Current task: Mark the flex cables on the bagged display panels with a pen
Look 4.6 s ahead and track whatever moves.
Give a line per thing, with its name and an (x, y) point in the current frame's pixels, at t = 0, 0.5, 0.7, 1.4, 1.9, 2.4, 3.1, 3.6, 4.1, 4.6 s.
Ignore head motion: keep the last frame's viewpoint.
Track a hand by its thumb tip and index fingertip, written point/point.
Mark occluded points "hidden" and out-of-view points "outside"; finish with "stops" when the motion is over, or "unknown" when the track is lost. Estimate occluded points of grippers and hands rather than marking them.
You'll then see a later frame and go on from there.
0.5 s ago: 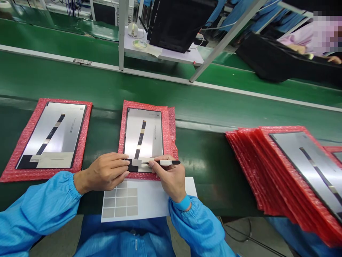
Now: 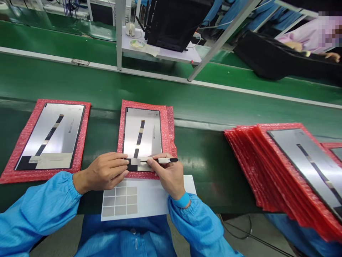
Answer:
left hand: (127, 170)/(129, 169) (128, 178)/(135, 169) (128, 177)/(133, 169) (129, 179)/(135, 169) (128, 193)/(141, 168) (124, 189)/(138, 166) (122, 189)/(140, 170) (121, 188)/(142, 171) (121, 185)/(140, 168) (119, 149)/(121, 142)
right hand: (148, 157)/(152, 161) (149, 157)/(152, 161) (148, 157)/(152, 161) (148, 158)/(151, 161) (153, 155)/(156, 159) (154, 155)/(158, 159) stops

